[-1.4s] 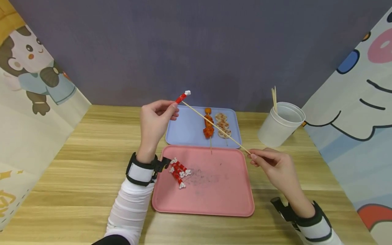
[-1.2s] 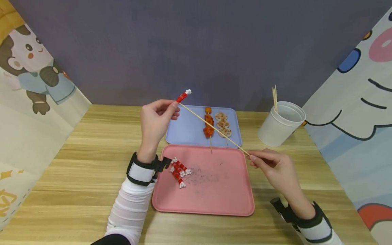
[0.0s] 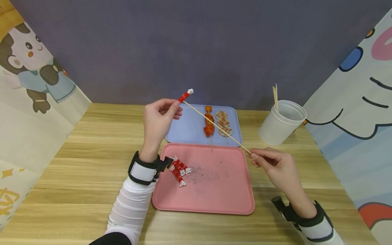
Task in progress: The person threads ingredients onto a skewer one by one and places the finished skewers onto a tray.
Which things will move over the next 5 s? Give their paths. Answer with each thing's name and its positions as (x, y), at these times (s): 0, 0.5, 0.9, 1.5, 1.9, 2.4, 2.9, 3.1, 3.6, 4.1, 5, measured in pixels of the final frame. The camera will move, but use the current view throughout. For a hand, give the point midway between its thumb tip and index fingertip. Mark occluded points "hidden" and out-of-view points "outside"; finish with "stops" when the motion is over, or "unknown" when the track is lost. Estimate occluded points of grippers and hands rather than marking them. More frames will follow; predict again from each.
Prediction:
wooden skewer: (218, 128) (219, 129) (213, 125) (212, 121) (211, 117) (212, 115) (223, 124) (228, 126) (239, 128) stops
red and white toy crab stick: (183, 97) (186, 100) (202, 111) (221, 126) (228, 132) (234, 137) (245, 145) (250, 146) (258, 147) (256, 148) (255, 147)
left hand: (181, 103) (184, 106) (199, 116) (217, 131) (226, 139) (230, 142) (194, 149) (186, 154) (179, 161) (178, 163) (179, 160)
right hand: (254, 155) (254, 154) (246, 155) (241, 153) (238, 149) (239, 148) (253, 151) (257, 152) (266, 154) (264, 154) (263, 154)

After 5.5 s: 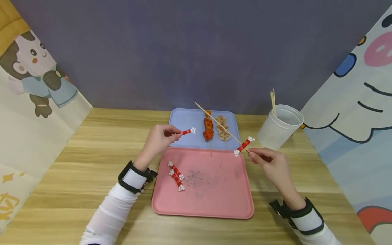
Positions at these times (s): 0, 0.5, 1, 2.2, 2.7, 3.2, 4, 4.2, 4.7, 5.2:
wooden skewer: (222, 128) (216, 128) (212, 132) (209, 130) (210, 130) (210, 130) (212, 131) (212, 131) (214, 132) (210, 130)
red and white toy crab stick: (244, 146) (240, 146) (236, 149) stops
red and white toy crab stick: (185, 133) (181, 117) (179, 106) (177, 102) (177, 103) (179, 103) (181, 106) (182, 106) (183, 108) (189, 113)
left hand: (182, 135) (178, 120) (175, 110) (173, 106) (173, 106) (175, 107) (178, 109) (179, 110) (181, 113) (187, 118)
right hand: (252, 153) (248, 153) (245, 155) stops

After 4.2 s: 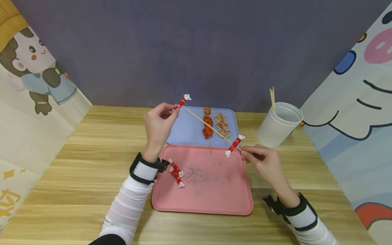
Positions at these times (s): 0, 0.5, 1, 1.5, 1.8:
red and white toy crab stick: (181, 103) (183, 105) (189, 109) (212, 126) (215, 129)
left hand: (179, 108) (181, 111) (186, 115) (210, 133) (213, 136)

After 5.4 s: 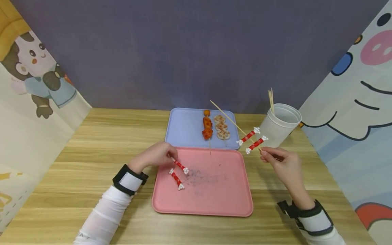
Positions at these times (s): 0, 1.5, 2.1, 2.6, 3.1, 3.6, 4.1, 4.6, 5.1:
wooden skewer: (236, 126) (212, 123) (209, 123) (209, 124) (211, 125) (213, 125) (214, 126) (211, 124) (211, 123)
red and white toy crab stick: (257, 144) (238, 140) (235, 141) (235, 141) (236, 142) (237, 141) (238, 142) (235, 142) (233, 142)
red and white toy crab stick: (248, 137) (228, 133) (225, 134) (225, 134) (226, 135) (227, 134) (228, 135) (226, 134) (224, 134)
red and white toy crab stick: (179, 165) (176, 101) (173, 97) (173, 98) (176, 100) (179, 102) (181, 104) (189, 108) (209, 119)
left hand: (176, 162) (173, 105) (169, 101) (170, 103) (173, 103) (177, 105) (180, 108) (188, 112) (208, 125)
right hand: (265, 151) (247, 147) (245, 148) (245, 148) (246, 148) (246, 148) (247, 147) (245, 148) (240, 150)

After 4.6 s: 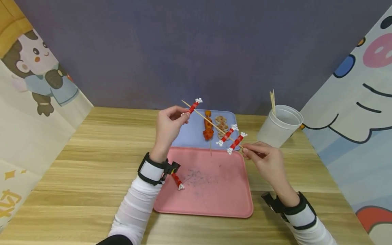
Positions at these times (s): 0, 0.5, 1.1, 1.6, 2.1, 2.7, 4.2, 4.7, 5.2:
wooden skewer: (213, 125) (213, 123) (213, 121) (216, 121) (231, 126) (240, 127) (231, 125) (219, 121) (214, 125)
red and white toy crab stick: (236, 143) (235, 143) (232, 142) (237, 141) (251, 144) (258, 145) (250, 142) (241, 139) (239, 142)
red and white toy crab stick: (227, 135) (226, 134) (225, 133) (229, 132) (243, 136) (251, 137) (242, 134) (232, 131) (229, 135)
red and white toy crab stick: (192, 108) (212, 119) (218, 124) (221, 125) (235, 130) (243, 130) (235, 128) (223, 125) (219, 128)
red and white toy crab stick: (177, 180) (177, 180) (177, 180) (177, 180) (177, 180) (177, 180) (187, 139) (184, 111) (181, 99)
left hand: (191, 112) (209, 125) (215, 130) (212, 127) (194, 148) (181, 171) (183, 140) (180, 115) (176, 104)
right hand: (246, 148) (242, 150) (240, 151) (245, 149) (259, 150) (266, 152) (259, 150) (250, 147) (248, 150)

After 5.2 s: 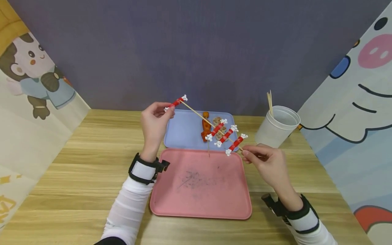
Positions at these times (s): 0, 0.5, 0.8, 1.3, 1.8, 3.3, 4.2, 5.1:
wooden skewer: (212, 127) (209, 126) (210, 126) (210, 126) (212, 128) (212, 129) (212, 129) (199, 123)
red and white toy crab stick: (236, 144) (235, 144) (235, 144) (235, 144) (235, 145) (232, 147) (228, 149) (202, 136)
red and white toy crab stick: (227, 136) (225, 135) (225, 136) (225, 136) (225, 137) (223, 138) (221, 140) (200, 129)
red and white toy crab stick: (217, 129) (215, 130) (215, 130) (214, 130) (215, 131) (214, 132) (213, 132) (198, 123)
red and white toy crab stick: (176, 103) (178, 97) (177, 99) (178, 100) (181, 104) (208, 121) (209, 122) (197, 116)
left hand: (173, 106) (175, 101) (174, 101) (175, 102) (178, 105) (203, 125) (206, 127) (146, 123)
right hand: (246, 151) (245, 151) (245, 152) (244, 152) (244, 152) (240, 155) (235, 158) (206, 143)

